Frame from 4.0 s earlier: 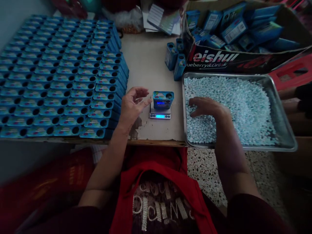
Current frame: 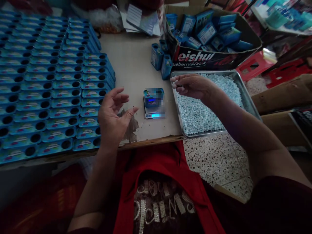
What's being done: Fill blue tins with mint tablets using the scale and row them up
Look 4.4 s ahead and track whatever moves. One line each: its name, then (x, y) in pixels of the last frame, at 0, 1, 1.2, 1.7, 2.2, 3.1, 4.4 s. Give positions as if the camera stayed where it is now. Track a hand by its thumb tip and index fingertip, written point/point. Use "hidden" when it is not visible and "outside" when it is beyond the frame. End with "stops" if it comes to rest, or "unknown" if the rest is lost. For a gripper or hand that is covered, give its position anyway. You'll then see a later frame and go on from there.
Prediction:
blue mint tin: (154, 98) (154, 98) (154, 97) (167, 88) (168, 82) (154, 98) (153, 98)
left hand: (140, 108)/(124, 90) (149, 106)/(139, 91) (153, 103)/(145, 91) (169, 95)/(175, 92) (169, 91)/(171, 87) (156, 104)/(146, 89) (147, 106)/(147, 90)
right hand: (171, 84)/(173, 80) (175, 85)/(180, 87) (180, 93)/(182, 90) (180, 86)/(173, 87) (177, 85)/(170, 87) (199, 71)/(197, 82) (179, 97)/(177, 93)

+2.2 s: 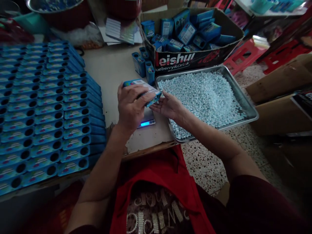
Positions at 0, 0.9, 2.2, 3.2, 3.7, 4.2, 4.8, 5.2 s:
blue mint tin: (144, 92) (137, 108) (138, 107) (147, 93) (140, 107) stops
left hand: (151, 98)/(152, 95) (141, 113)/(130, 99) (135, 115)/(133, 99) (150, 97)/(143, 88) (142, 111)/(132, 97) (126, 111)/(113, 98) (132, 110)/(122, 96) (136, 113)/(128, 100)
right hand: (162, 90)/(154, 94) (179, 74)/(180, 85) (167, 101)/(165, 97) (167, 89)/(166, 86) (162, 92)/(161, 91) (164, 92)/(165, 88) (146, 92)/(156, 93) (133, 99)/(142, 102)

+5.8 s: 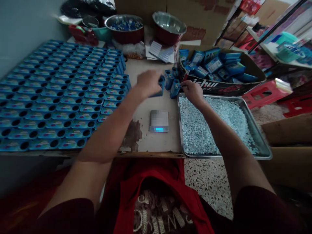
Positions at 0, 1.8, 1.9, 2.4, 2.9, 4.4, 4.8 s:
blue mint tin: (157, 87) (124, 74) stops
blue mint tin: (175, 88) (159, 115) (159, 115) (159, 115) (159, 115) (160, 114) (164, 108)
right hand: (184, 88)/(180, 86) (187, 130)/(184, 125) (185, 132)/(181, 126) (188, 121)/(187, 119) (200, 112)/(205, 113) (170, 98)/(172, 106) (186, 105)/(185, 109)

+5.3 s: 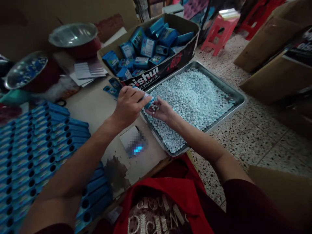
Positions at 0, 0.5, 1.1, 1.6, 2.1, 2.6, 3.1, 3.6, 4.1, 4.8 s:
blue mint tin: (146, 101) (140, 103) (122, 138) (125, 142) (121, 143) (121, 143) (126, 138) (132, 124) (140, 117) (117, 131)
left hand: (144, 101)/(152, 99) (143, 106)/(137, 99) (127, 142)/(118, 135) (130, 138)/(131, 135) (114, 131)/(111, 126) (123, 137)/(119, 126) (130, 144)/(125, 133) (125, 129)/(133, 121) (143, 119)/(140, 112) (119, 132)/(112, 123)
right hand: (157, 96)/(153, 100) (155, 99)/(152, 99) (152, 103)/(153, 104) (148, 116)/(146, 115) (144, 121)/(138, 120) (119, 134)/(128, 132) (131, 119)/(133, 118) (144, 111)/(139, 119) (156, 118)/(153, 114) (125, 109)/(122, 106)

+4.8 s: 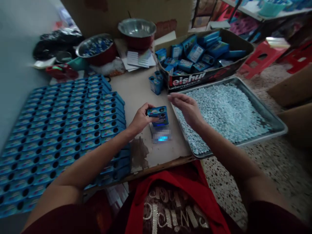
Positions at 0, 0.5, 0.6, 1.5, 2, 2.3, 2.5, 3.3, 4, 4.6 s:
blue mint tin: (158, 116) (110, 83) (110, 87) (110, 92) stops
blue mint tin: (156, 84) (156, 84) (156, 84) (154, 101) (159, 125) (158, 124) (158, 124) (158, 124) (157, 123) (162, 110)
left hand: (158, 118)/(154, 109) (118, 81)/(111, 78) (118, 90)/(112, 86) (120, 95)/(122, 94) (125, 98)/(123, 94) (123, 98)/(121, 101) unknown
right hand: (174, 99)/(171, 97) (184, 107)/(182, 108) (170, 96)/(168, 97) (157, 101)/(159, 100) (163, 125)/(165, 121) (195, 121)/(194, 113) (194, 120)/(193, 115) (213, 101)/(215, 105) (197, 111)/(193, 109) (174, 107)/(171, 110)

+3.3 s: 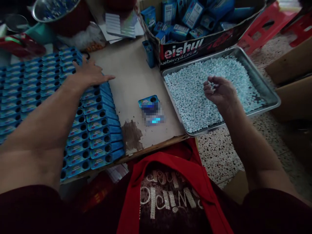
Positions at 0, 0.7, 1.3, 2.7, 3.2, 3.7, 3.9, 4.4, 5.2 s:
blue mint tin: (149, 106) (149, 104) (153, 89) (152, 94) (157, 89) (156, 92) (154, 92) (145, 92) (128, 82)
left hand: (120, 74)/(103, 71) (151, 112)/(147, 100) (151, 94)/(158, 88) (151, 95)/(153, 89) (155, 94)/(154, 89) (160, 95)/(153, 88) (156, 97)/(150, 89) (145, 96)/(141, 90) (129, 84)/(123, 75)
right hand: (210, 74)/(211, 79) (192, 88)/(187, 87) (166, 84)/(163, 87) (161, 94)/(156, 87) (165, 84)/(160, 83) (163, 84)/(157, 86) (161, 78)/(159, 75) (172, 86)/(171, 84) (148, 76)/(143, 74)

